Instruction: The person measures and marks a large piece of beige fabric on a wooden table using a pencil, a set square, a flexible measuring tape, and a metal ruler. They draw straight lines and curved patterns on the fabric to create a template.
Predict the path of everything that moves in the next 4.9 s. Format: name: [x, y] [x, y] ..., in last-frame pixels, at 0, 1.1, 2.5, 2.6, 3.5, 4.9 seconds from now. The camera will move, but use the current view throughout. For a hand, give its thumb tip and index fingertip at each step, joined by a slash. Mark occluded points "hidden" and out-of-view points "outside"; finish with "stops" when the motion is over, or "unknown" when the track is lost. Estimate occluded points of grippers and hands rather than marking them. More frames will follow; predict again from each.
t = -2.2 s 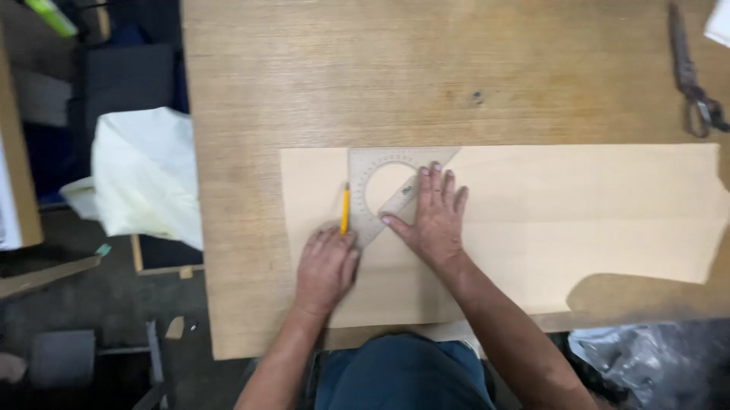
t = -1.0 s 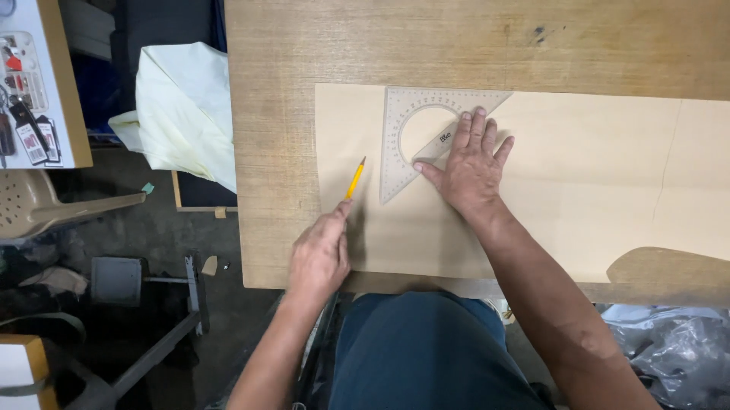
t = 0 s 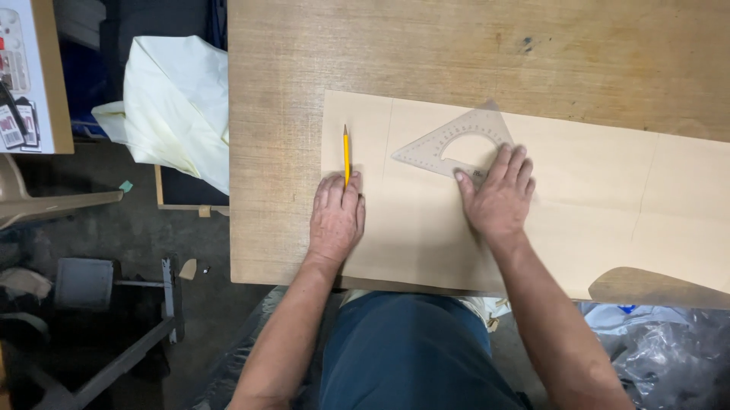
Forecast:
yellow pencil: [347, 156] [354, 140] [363, 201] [368, 200] [385, 165] hidden
clear plastic set square: [468, 148] [414, 186] [408, 197] [408, 198] [405, 198] [648, 143]
left hand: [364, 195]/[357, 171] [375, 186]/[365, 155] [352, 240]/[352, 220] [357, 238]/[357, 218] [377, 203]/[377, 176] unknown
right hand: [459, 173]/[506, 147] [386, 212]/[411, 149] [381, 223]/[408, 161] [381, 223]/[408, 160] [383, 222]/[406, 160] [619, 204]/[657, 168]

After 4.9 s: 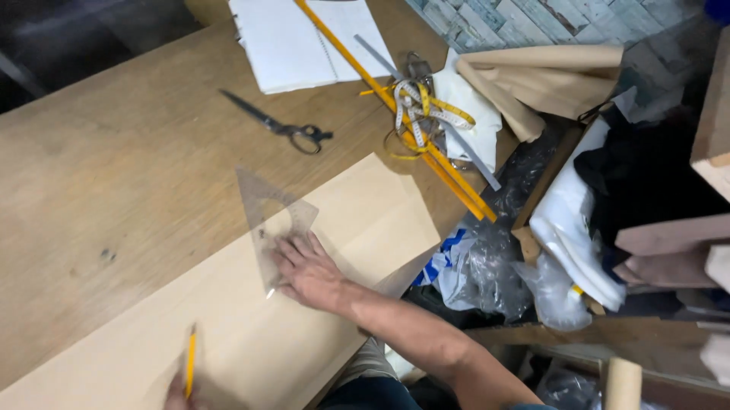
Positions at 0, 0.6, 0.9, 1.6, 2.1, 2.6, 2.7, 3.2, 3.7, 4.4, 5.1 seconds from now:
yellow pencil: hidden [317, 243] [318, 226] [297, 250] [310, 242] [375, 215] [393, 206] [410, 221] [409, 214] [424, 201] [405, 126]
yellow and white measuring tape: [422, 114] [440, 100] [427, 104] [398, 138] [398, 138] [398, 138] [398, 138] [394, 154] [415, 180] [409, 214] [390, 201]
grey metal ruler: [431, 112] [431, 112] [431, 112] [430, 126] [432, 118] [435, 127] stops
right hand: [281, 290]/[274, 250] [419, 165]/[413, 142] [388, 175]/[377, 163] [385, 89]/[388, 80] [376, 97]/[375, 93] [396, 209]/[382, 207] [408, 210]/[397, 204] [408, 223]/[406, 227] [410, 220]/[407, 220] [429, 206]/[422, 207] [403, 136]/[408, 146]

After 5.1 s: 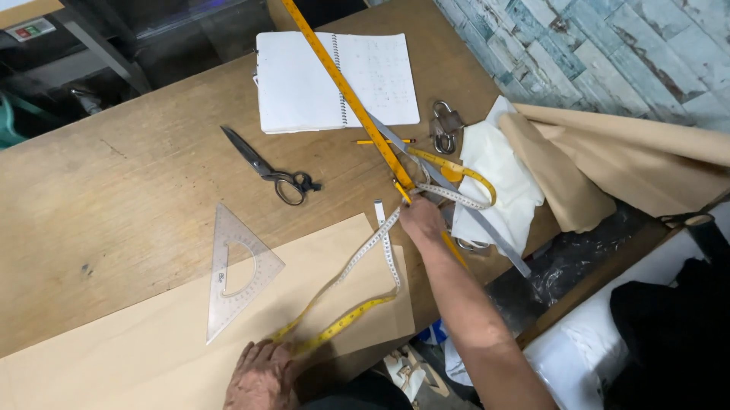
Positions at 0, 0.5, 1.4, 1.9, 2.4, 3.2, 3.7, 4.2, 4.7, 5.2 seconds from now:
yellow pencil: [403, 192] [346, 327] [409, 351] [307, 314] [308, 357] [318, 287] [302, 268] [243, 358] [262, 402] outside
yellow and white measuring tape: [342, 287] [339, 300] [299, 362] [281, 352] [268, 375] [127, 399] [114, 368] [221, 351] [202, 400] outside
large beige pattern sheet: [200, 347] [200, 347] [200, 347] [200, 347] [200, 347] [184, 362] [187, 340] stops
left hand: [294, 365]/[296, 337] [317, 294]/[315, 268] [235, 326]/[228, 303] [321, 371]/[310, 349] [230, 337]/[247, 343] [126, 364]/[124, 364] [146, 373]/[144, 343] [257, 388]/[251, 384] [202, 354]/[209, 348] [47, 391]/[52, 379]
right hand: [396, 204]/[403, 215] [337, 333]/[351, 339] [410, 360]/[407, 353] [303, 324]/[305, 347] [302, 376]/[303, 389] [317, 293]/[321, 262] [312, 281]/[308, 268] [232, 380]/[231, 380] outside outside

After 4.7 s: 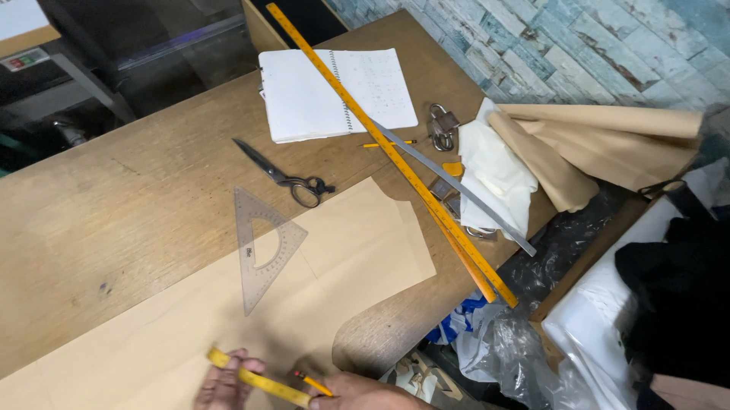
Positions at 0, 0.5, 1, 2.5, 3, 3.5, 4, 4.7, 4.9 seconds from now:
yellow pencil: [317, 385] outside outside outside outside outside outside outside outside
yellow and white measuring tape: [265, 384] outside outside outside outside outside outside stops
left hand: [237, 357]/[242, 352] outside/[81, 401] outside outside outside outside outside stops
right hand: [306, 404]/[310, 409] outside outside outside outside outside outside outside outside

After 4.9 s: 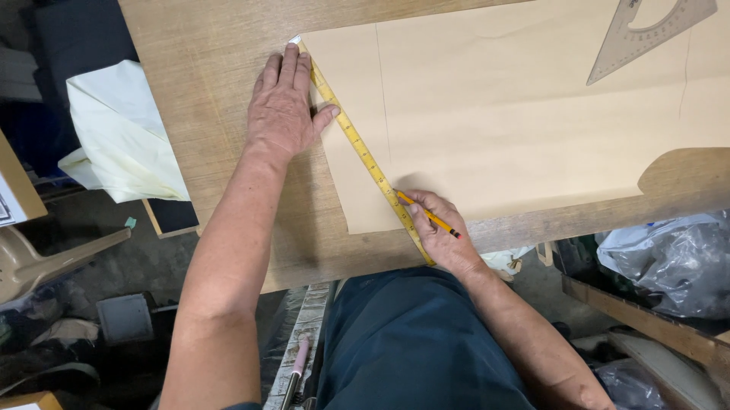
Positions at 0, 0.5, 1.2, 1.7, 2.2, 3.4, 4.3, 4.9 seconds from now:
yellow pencil: [428, 213] [438, 224] [427, 224] [462, 233] [492, 209] [550, 194] [466, 214] [470, 215]
yellow and white measuring tape: [365, 156] [364, 154] [361, 155] [365, 159] [435, 174] [483, 171] [464, 129] [466, 129]
left hand: [337, 107]/[304, 54] [338, 107]/[304, 56] [337, 107]/[303, 55] [339, 104]/[302, 52] [432, 154]/[431, 92] [477, 144]/[478, 83] [467, 93]/[453, 34] [470, 91]/[461, 29]
right hand: [412, 206]/[401, 196] [425, 214]/[419, 195] [414, 215]/[405, 204] [450, 223]/[445, 201] [496, 214]/[511, 183] [561, 204]/[563, 170] [470, 220]/[483, 210] [471, 221]/[485, 215]

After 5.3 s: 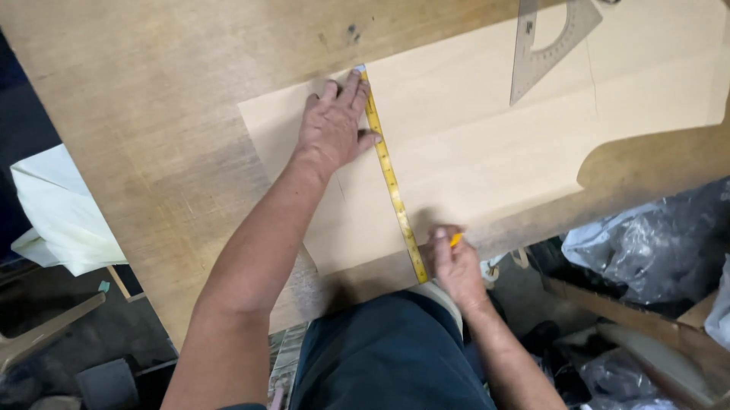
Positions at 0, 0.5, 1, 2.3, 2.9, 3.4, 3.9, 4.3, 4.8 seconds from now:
yellow pencil: [455, 239] [459, 226] [444, 220] [442, 215] [438, 217] [440, 225] [451, 224] [501, 255] [526, 219]
yellow and white measuring tape: [391, 179] [392, 176] [393, 179] [396, 180] [396, 178] [397, 177] [398, 177] [403, 185] [493, 212]
left hand: [381, 137]/[365, 83] [385, 136]/[364, 80] [385, 138]/[368, 84] [388, 135]/[368, 81] [389, 135]/[369, 80] [390, 135]/[369, 78] [391, 136]/[370, 80] [392, 146]/[376, 93] [491, 207]/[490, 155]
right hand: [441, 232]/[425, 242] [452, 219]/[441, 207] [438, 217]/[431, 204] [433, 210]/[425, 198] [429, 213]/[422, 199] [432, 222]/[425, 208] [444, 221]/[441, 202] [494, 248]/[491, 231] [542, 225]/[542, 193]

